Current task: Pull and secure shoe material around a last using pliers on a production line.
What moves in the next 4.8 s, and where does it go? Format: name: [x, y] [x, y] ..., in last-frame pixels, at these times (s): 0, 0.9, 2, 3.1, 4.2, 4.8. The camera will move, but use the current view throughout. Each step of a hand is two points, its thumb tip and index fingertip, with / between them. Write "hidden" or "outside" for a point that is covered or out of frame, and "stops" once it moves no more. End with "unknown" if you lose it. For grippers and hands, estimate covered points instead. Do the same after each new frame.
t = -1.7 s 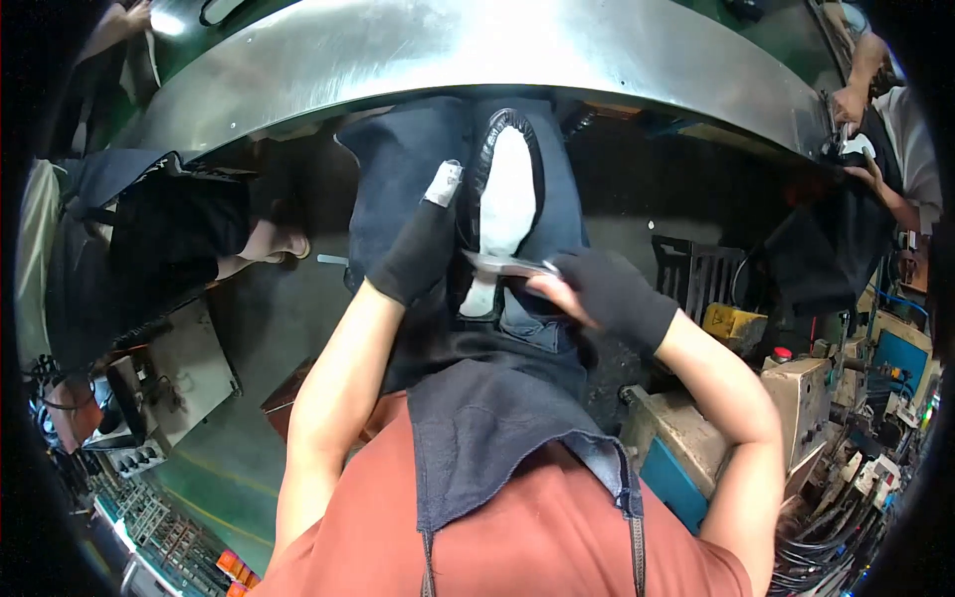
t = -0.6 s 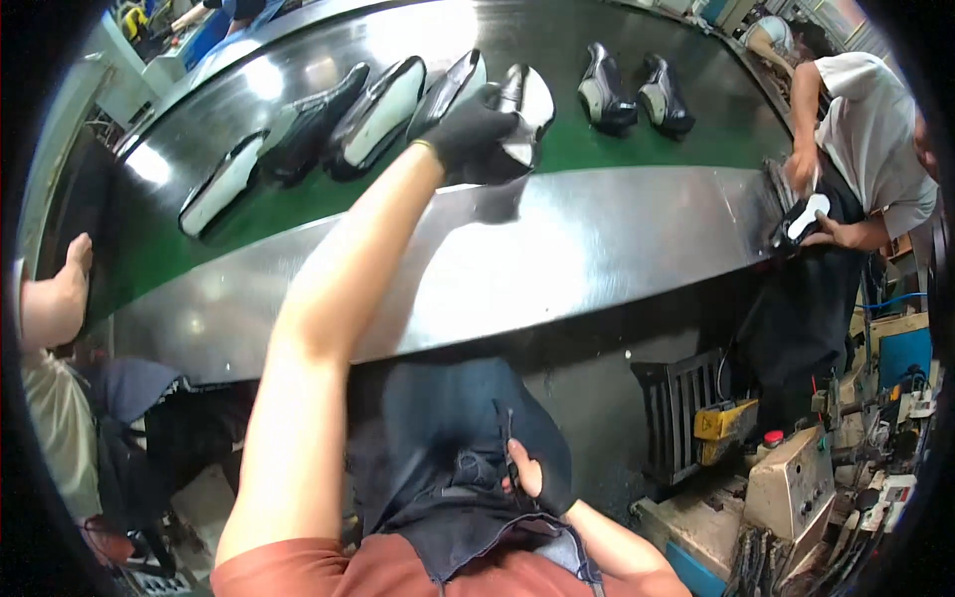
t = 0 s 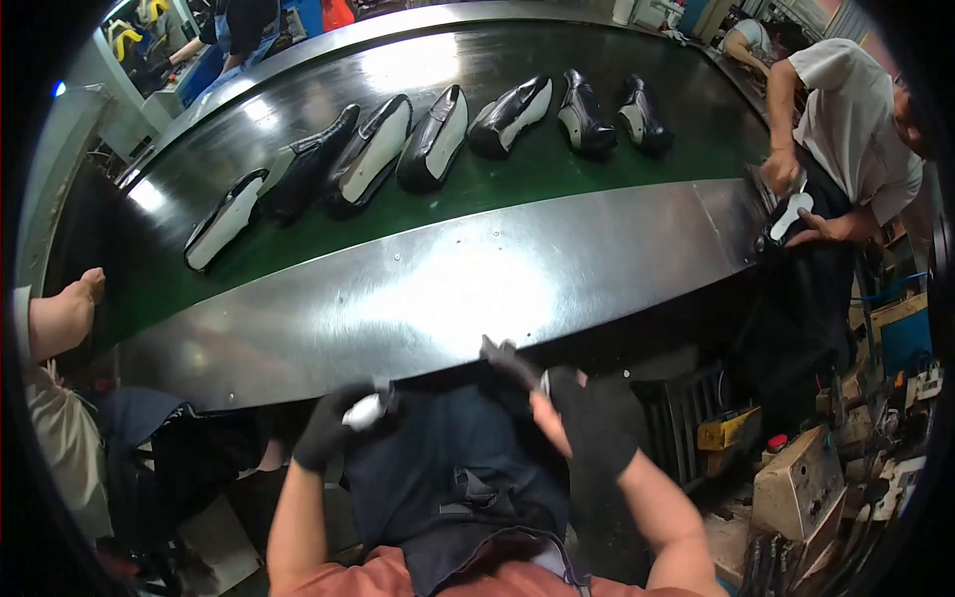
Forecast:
metal lasting pliers: [518, 369] [532, 282] stops
left hand: [380, 415]/[389, 394] [411, 477]/[426, 489] [430, 461]/[442, 474] [410, 467]/[415, 480] [408, 459]/[407, 461] [427, 462]/[432, 491]

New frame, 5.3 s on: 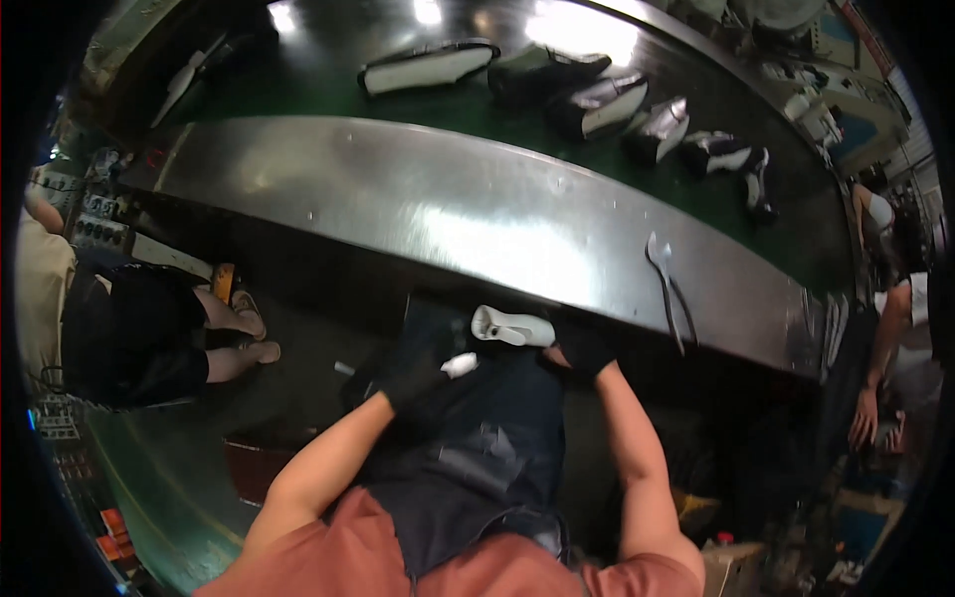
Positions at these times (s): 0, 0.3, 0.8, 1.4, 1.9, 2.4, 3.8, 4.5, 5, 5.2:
white spray bottle: [513, 327] [483, 372] [474, 423] [462, 446] [431, 452] [433, 520] [537, 519] [478, 447] [502, 532] [499, 490]
left hand: [470, 362]/[470, 342] [472, 363]/[467, 321] [470, 395]/[475, 331] [420, 311]/[412, 303] [403, 318]/[398, 303] [401, 300]/[395, 291] [523, 546]/[546, 521] [528, 491]/[549, 467] [491, 555]/[538, 540] [508, 524]/[553, 498]
right hand: [550, 350]/[549, 319] [506, 415]/[515, 366] [473, 435]/[449, 397] [445, 488]/[417, 442] [429, 487]/[404, 449] [434, 554]/[392, 505] [577, 384]/[583, 373] [565, 422]/[568, 420] [624, 366]/[616, 365] [618, 368]/[610, 366]

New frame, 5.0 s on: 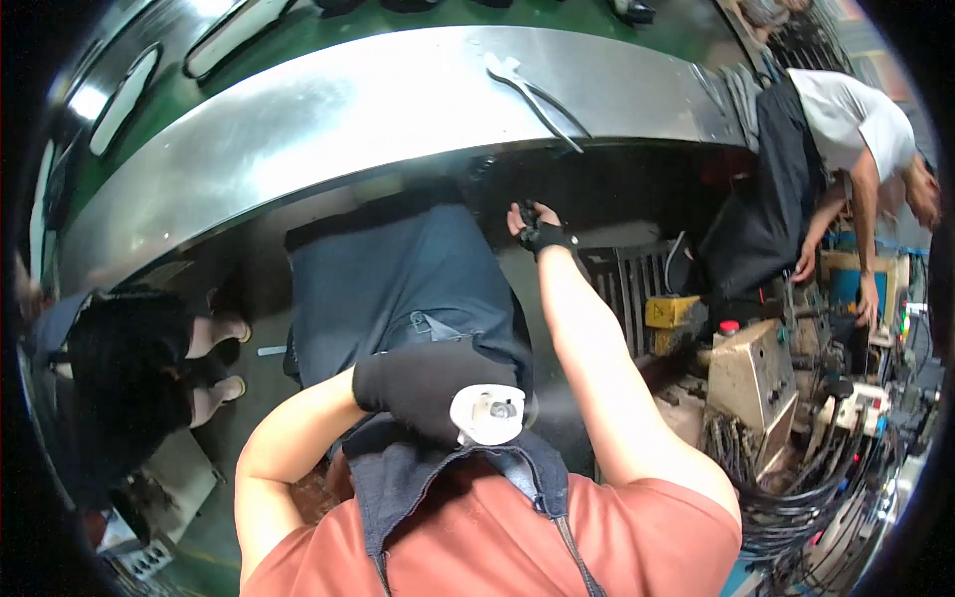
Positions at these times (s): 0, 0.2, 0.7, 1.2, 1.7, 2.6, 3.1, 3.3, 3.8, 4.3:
metal lasting pliers: [528, 93] [528, 93] [528, 93] [528, 93] [528, 93] [528, 93] [528, 93] [528, 93] [530, 113] [499, 204]
white spray bottle: [470, 409] [445, 368] [439, 346] [445, 299] [421, 213] hidden hidden hidden hidden hidden
black leather shoe on last with white insole: outside outside outside outside outside outside outside outside [363, 216] [363, 349]
left hand: [474, 439]/[512, 399] [476, 399]/[504, 349] [480, 364]/[499, 326] [478, 326]/[501, 291] [419, 327]/[405, 268] [256, 305]/[251, 304] [562, 24]/[537, 1] [535, 1]/outside [299, 272]/[276, 200] [354, 302]/[356, 275]
right hand: [532, 202]/[524, 204] [527, 206]/[518, 207] [491, 210]/[487, 210] [452, 362]/[455, 304] [403, 224]/[407, 212] [461, 225]/[467, 217] [493, 291]/[500, 302] [501, 289]/[504, 300] [537, 148]/[561, 140] [522, 221]/[504, 253]

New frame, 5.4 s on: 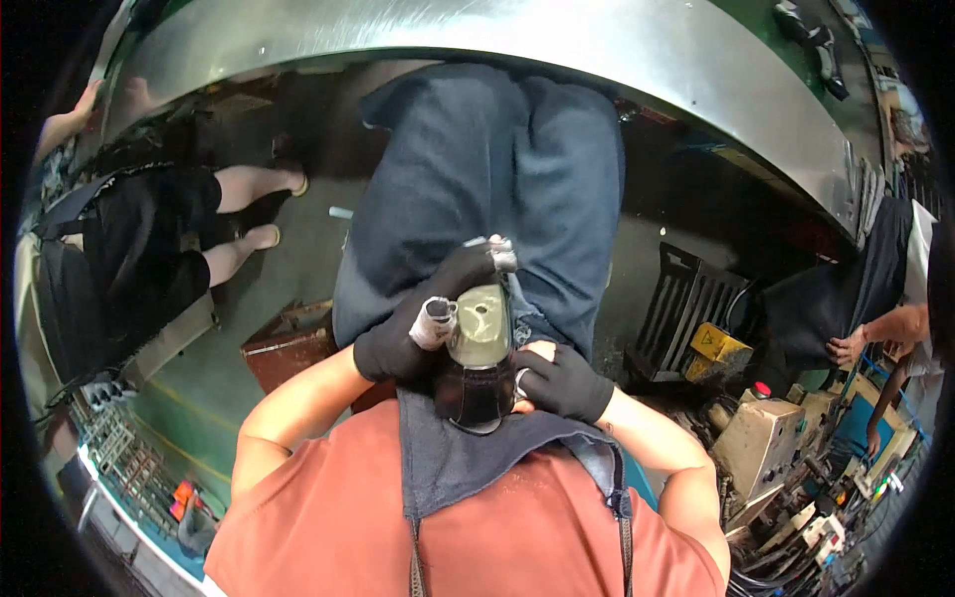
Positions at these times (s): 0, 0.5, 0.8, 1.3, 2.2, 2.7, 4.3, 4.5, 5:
metal lasting pliers: hidden [556, 207] [574, 190] [554, 207] [538, 272] [596, 298] [572, 241] [557, 230] [540, 272]
black leather shoe on last with white insole: [479, 355] [507, 204] [512, 203] [514, 201] [516, 197] [432, 208] [522, 192] stops
left hand: [452, 315]/[504, 258] [493, 153]/[488, 132] [519, 222]/[483, 165] [508, 182]/[530, 191] [496, 248]/[493, 215] [438, 190]/[424, 98] [493, 170]/[524, 177] [496, 172]/[526, 179] [487, 157]/[528, 172]
right hand: [509, 409]/[519, 383] [571, 216]/[542, 253] [585, 199]/[570, 219] [562, 229]/[578, 233] [551, 302]/[561, 301] [599, 325]/[600, 332] [581, 267]/[589, 273] [570, 252]/[592, 255] [553, 291]/[571, 282]

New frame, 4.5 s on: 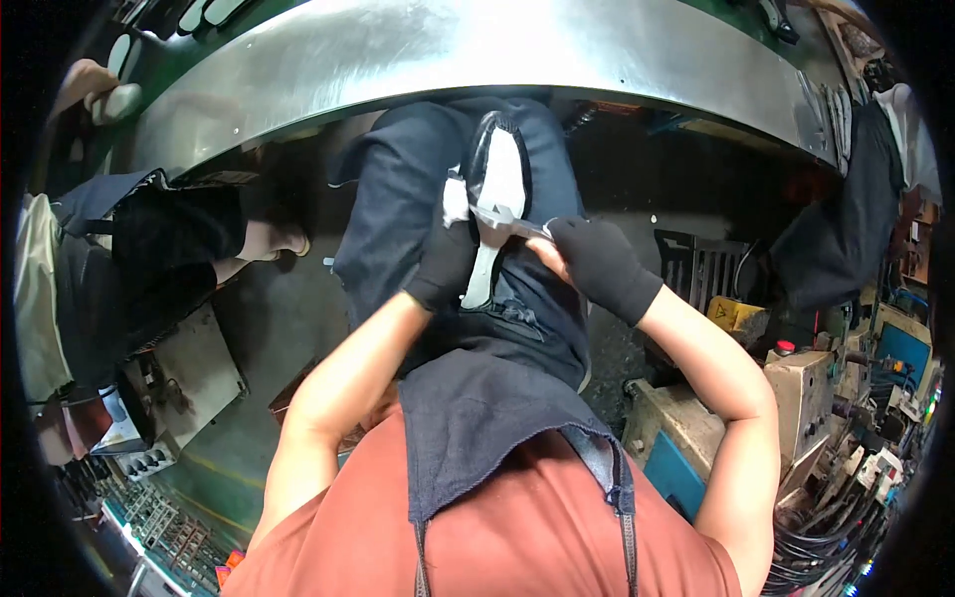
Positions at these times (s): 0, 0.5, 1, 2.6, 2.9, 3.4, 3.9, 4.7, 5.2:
metal lasting pliers: [519, 227] [509, 267] [528, 224] [564, 220] [581, 230] [518, 270] [498, 370] [527, 190] [508, 208]
black leather shoe on last with white insole: [495, 206] [495, 212] [499, 222] outside outside outside hidden hidden hidden
black leather shoe on last with white insole: hidden hidden hidden outside [384, 190] [474, 232] [468, 328] [494, 216] [493, 208]
left hand: [463, 192]/[494, 193] [449, 179]/[489, 184] [508, 273]/[480, 176] outside [351, 181]/[335, 108] [438, 112]/[514, 152] [409, 306]/[487, 229] [470, 211]/[461, 174] [489, 239]/[454, 185]
right hand: [540, 246]/[564, 245] [529, 284]/[549, 275] [554, 252]/[567, 252] [568, 214]/[552, 242] [591, 233]/[562, 269] [535, 296]/[516, 305] [504, 378]/[509, 358] [540, 179]/[524, 220] [522, 225]/[555, 229]

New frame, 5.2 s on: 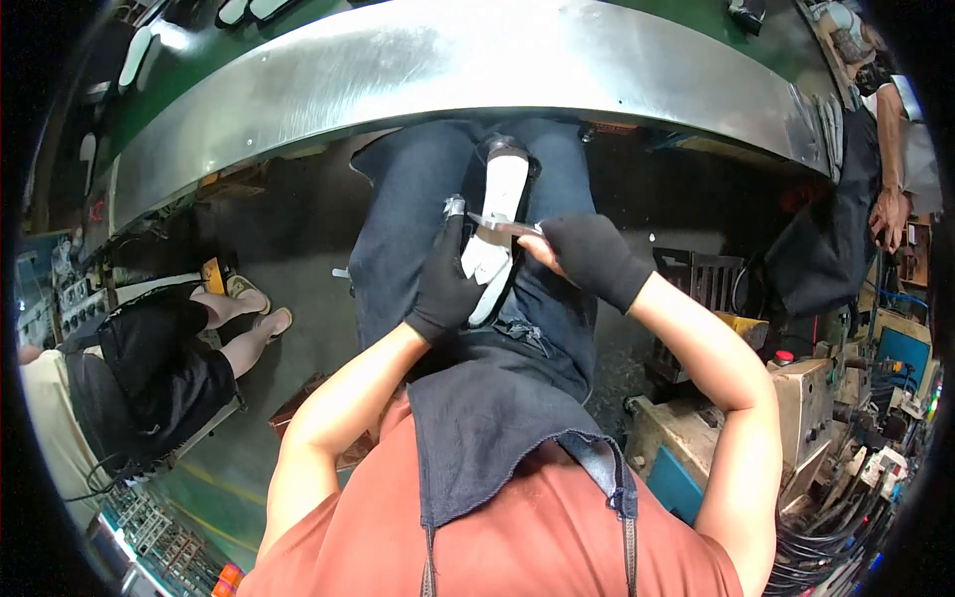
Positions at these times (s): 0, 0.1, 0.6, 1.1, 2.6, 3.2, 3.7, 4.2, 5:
metal lasting pliers: [512, 228] [518, 235] [513, 249] [502, 312] [514, 275] [473, 358] [521, 249] [536, 254] [549, 278]
black leather shoe on last with white insole: [497, 228] [496, 231] [502, 231] [495, 225] [508, 220] [493, 212] [504, 224] [518, 217] [508, 227]
left hand: [493, 259]/[459, 206] [492, 236]/[462, 188] [495, 271]/[456, 210] [490, 281]/[475, 249] [498, 297]/[463, 236] [486, 232]/[468, 208] [470, 205]/[510, 211] [503, 234]/[505, 216] [500, 218]/[489, 192]
right hand: [526, 245]/[557, 248] [533, 250]/[554, 268] [527, 266]/[536, 269] [525, 326]/[537, 320] [533, 292]/[560, 284] [514, 331]/[536, 312] [534, 274]/[541, 278] [546, 281]/[567, 272] [577, 307]/[591, 315]

